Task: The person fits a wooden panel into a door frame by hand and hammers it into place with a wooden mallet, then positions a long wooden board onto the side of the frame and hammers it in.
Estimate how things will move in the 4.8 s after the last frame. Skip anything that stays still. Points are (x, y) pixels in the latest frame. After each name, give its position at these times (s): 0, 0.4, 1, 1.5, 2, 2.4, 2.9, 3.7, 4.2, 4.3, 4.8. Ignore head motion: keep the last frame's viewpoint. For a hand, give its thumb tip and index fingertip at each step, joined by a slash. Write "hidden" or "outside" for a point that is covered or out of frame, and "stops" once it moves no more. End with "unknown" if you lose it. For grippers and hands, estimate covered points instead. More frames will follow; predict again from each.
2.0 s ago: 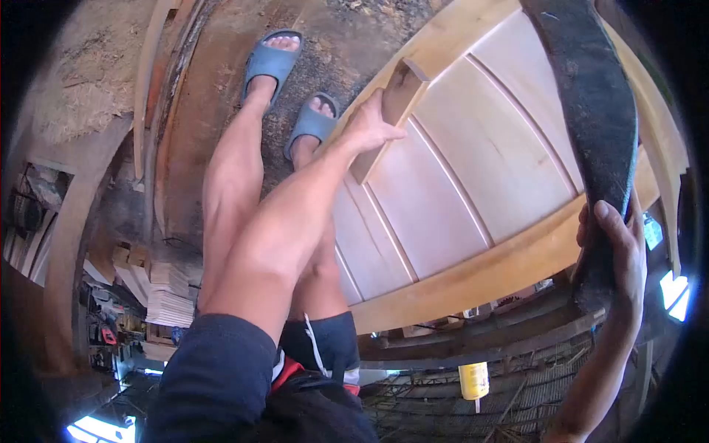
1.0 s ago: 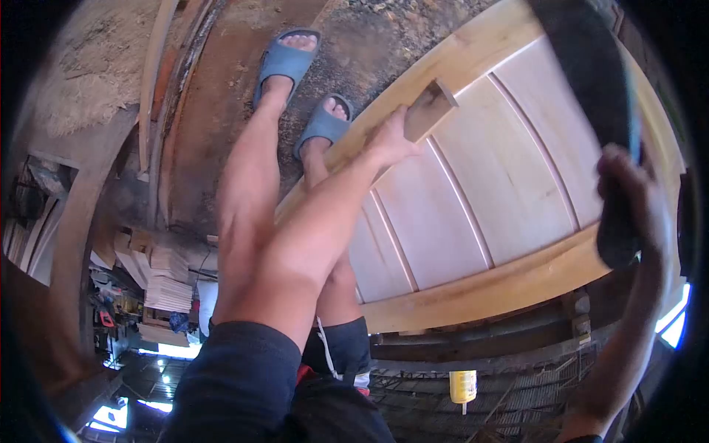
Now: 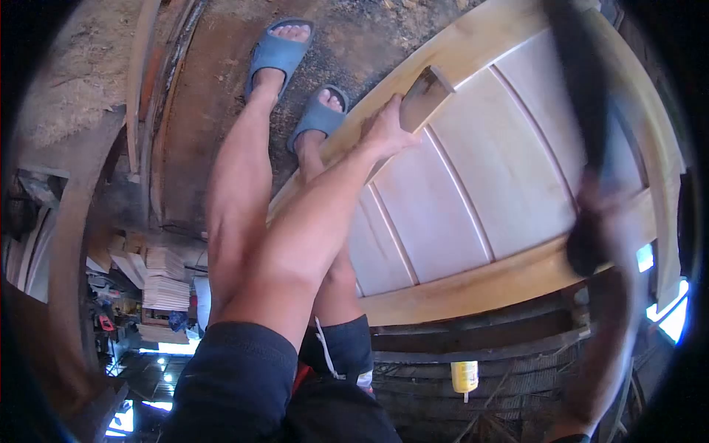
dark wooden paddle mallet: (587, 100) (658, 100) hidden (664, 131) hidden hidden hidden (596, 63) hidden (624, 56) hidden
short wooden block: (412, 120) (402, 121) (421, 87) (496, 65) (497, 60) (476, 95) (493, 55) (495, 55) (496, 59) (500, 61) (585, 189)
left hand: (421, 143)/(395, 97) (414, 140)/(395, 97) (448, 104)/(419, 58) (515, 86)/(490, 38) (514, 82)/(485, 41) (482, 122)/(464, 71) (513, 76)/(487, 34) (509, 76)/(480, 27) (507, 79)/(481, 39) (508, 81)/(481, 38) (593, 222)/(575, 166)
right hand: (537, 203)/(557, 168) (644, 160)/(636, 159) (664, 255)/(658, 220) (672, 205)/(665, 171) unknown

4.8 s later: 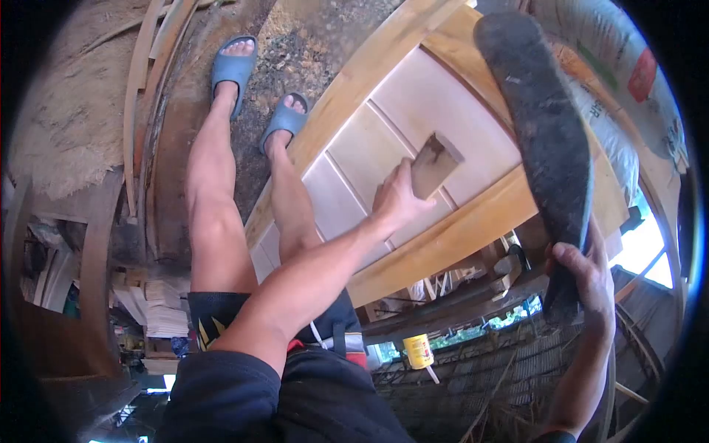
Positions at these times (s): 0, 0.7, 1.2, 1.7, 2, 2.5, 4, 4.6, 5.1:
dark wooden paddle mallet: (548, 144) (648, 160) (636, 162) (584, 179) (580, 136) (554, 22) (560, 6) (642, 97) hidden
short wooden block: (421, 179) (438, 202) (440, 208) (396, 197) (403, 66) (416, 39) (424, 40) (526, 134) (528, 133)
left hand: (434, 202)/(410, 165) (447, 226)/(430, 189) (447, 228)/(429, 188) (409, 215)/(390, 174) (428, 76)/(399, 38) (425, 50)/(403, 23) (439, 59)/(410, 30) (534, 158)/(511, 117) (531, 162)/(511, 120)
right hand: (557, 249)/(570, 202) (627, 248)/(641, 210) (605, 276)/(628, 243) (566, 303)/(576, 255) (587, 237)/(588, 201) (586, 80)/(582, 64) (590, 54)/(583, 39) (662, 204)/(658, 169) unknown

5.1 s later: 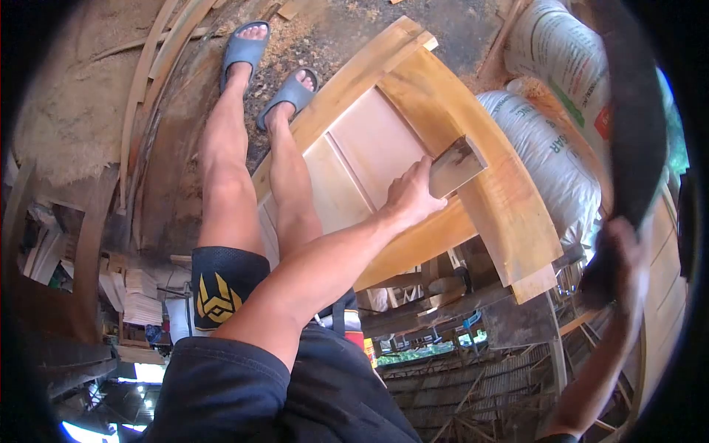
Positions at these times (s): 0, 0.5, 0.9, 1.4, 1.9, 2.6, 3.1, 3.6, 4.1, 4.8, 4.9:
dark wooden paddle mallet: (637, 138) (659, 146) (580, 192) (566, 206) (444, 259) (465, 278) (437, 382) (411, 365) (384, 383) (445, 425) (469, 422)
short wooden block: (443, 177) (445, 182) (430, 176) (307, 130) (261, 114) (272, 125) (391, 408) (534, 377) (528, 287) (526, 296) (526, 296)
wooden door frame with panels: (319, 216) (319, 216) (319, 216) (319, 216) (319, 216) (319, 216) (319, 216) (319, 216) (319, 216) (357, 378) (359, 383)
left hand: (442, 202)/(429, 166) (446, 205)/(432, 168) (439, 202)/(422, 163) (324, 134)/(289, 103) (276, 111)/(242, 101) (305, 145)/(273, 113) (396, 416)/(442, 428) (531, 397)/(549, 382) (540, 310)/(550, 283) (506, 346)/(511, 342) (499, 364)/(505, 359)
right hand: (612, 229)/(607, 226) (632, 234)/(628, 228) (574, 300)/(592, 256) (552, 296)/(560, 270) (451, 331)/(457, 309) (447, 348)/(456, 324) (386, 412)/(399, 396) (377, 389)/(375, 373) (377, 427)/(358, 411) outside outside

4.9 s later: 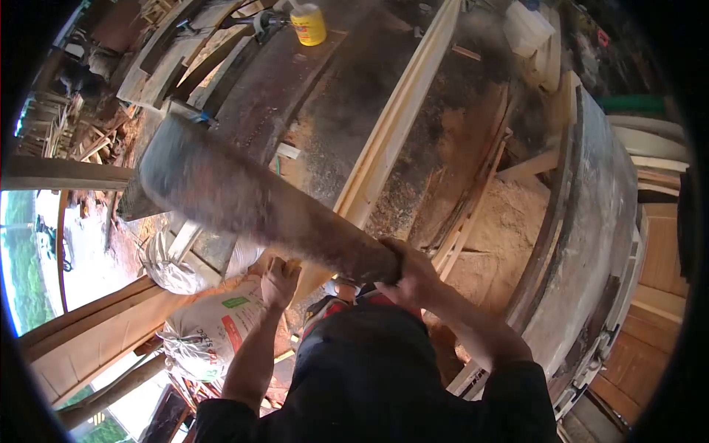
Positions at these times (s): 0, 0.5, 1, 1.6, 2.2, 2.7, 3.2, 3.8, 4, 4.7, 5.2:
dark wooden paddle mallet: (260, 208) (331, 231) (363, 224) (387, 181) (400, 186) (480, 390) (433, 402) (481, 410) (474, 415) stops
wooden door frame with panels: (382, 144) (406, 149) (419, 157) (428, 142) (428, 172) (435, 198) (439, 238) (445, 232) (443, 232) (446, 197) (431, 168)
left hand: (298, 269)/(286, 266) (315, 276)/(304, 275) (333, 282)/(325, 274) (332, 285)/(325, 276) (339, 286)/(336, 272) (331, 288)/(327, 271) (337, 302)/(343, 283) (328, 290)/(338, 278) (327, 288)/(337, 276) (341, 301)/(352, 286) (330, 314)/(342, 310)
right hand: (372, 279)/(377, 243) (390, 278)/(392, 254) (409, 262)/(407, 242) (422, 223)/(425, 205) (406, 245)/(416, 233) (448, 389)/(452, 389) (403, 404)/(401, 397) (454, 428)/(460, 431) (423, 408)/(434, 413) (342, 293)/(331, 285) (343, 294)/(330, 291)

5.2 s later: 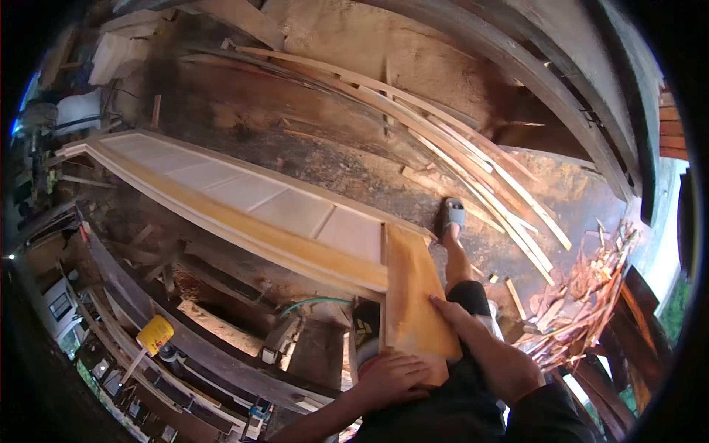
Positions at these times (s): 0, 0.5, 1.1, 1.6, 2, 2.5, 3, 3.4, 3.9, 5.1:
dark wooden paddle mallet: (631, 100) (631, 100) (607, 115) (526, 315) (574, 351) (549, 315) (496, 269) (579, 345) (499, 277) (471, 311)
wooden door frame with panels: (244, 205) (342, 241) (486, 280) (516, 278) (507, 265) (502, 247) (502, 251) (457, 217) (367, 197) (240, 192)
left hand: (425, 393)/(428, 370) (461, 359)/(471, 348) (482, 348)/(489, 338) (495, 327)/(506, 314) (497, 306)/(508, 291) (485, 312)/(498, 297) (483, 316)/(494, 302) (465, 340)/(476, 324) (456, 343)/(464, 323) (459, 364)/(449, 338)
right hand: (430, 296)/(425, 307) (503, 272)/(514, 258) (639, 205)/(645, 190) (509, 345)/(504, 341) (562, 345)/(559, 342) (529, 334)/(525, 335) (488, 298)/(481, 291) (561, 346)/(557, 346) (492, 333)/(492, 319) (471, 373)/(467, 366)

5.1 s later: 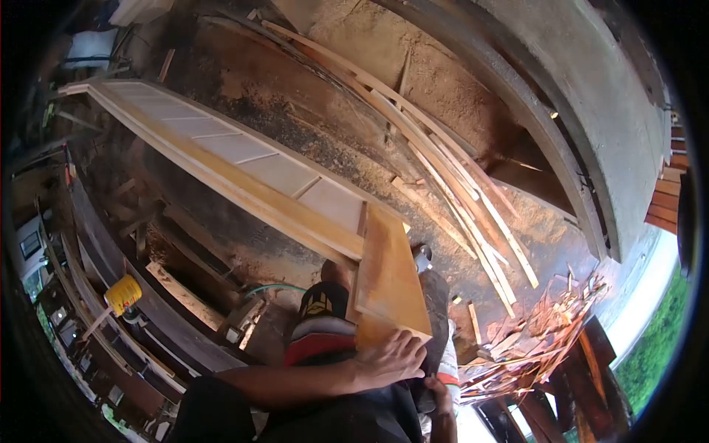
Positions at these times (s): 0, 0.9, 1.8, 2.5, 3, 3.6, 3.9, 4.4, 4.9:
dark wooden paddle mallet: (435, 327) (573, 64) (568, 61) stops
wooden door frame with panels: (244, 172) (256, 178) (243, 196) (247, 196) (249, 184) (236, 213) (207, 211) (205, 245) (211, 265)
left hand: (420, 373)/(414, 347) (361, 363)/(346, 361) (318, 371)/(316, 378) (317, 370)/(315, 379) (338, 377)/(334, 380) (372, 369)/(365, 372) (376, 371)/(367, 367) (361, 381)/(358, 380) (350, 381)/(348, 385)
right hand: (426, 383)/(423, 376) (620, 155)/(629, 119) (533, 113)/(538, 86) (541, 129)/(542, 100) (528, 129)/(539, 86) (529, 124)/(542, 84) (535, 128)/(546, 87) (535, 132)/(544, 94) (597, 125)/(611, 104)

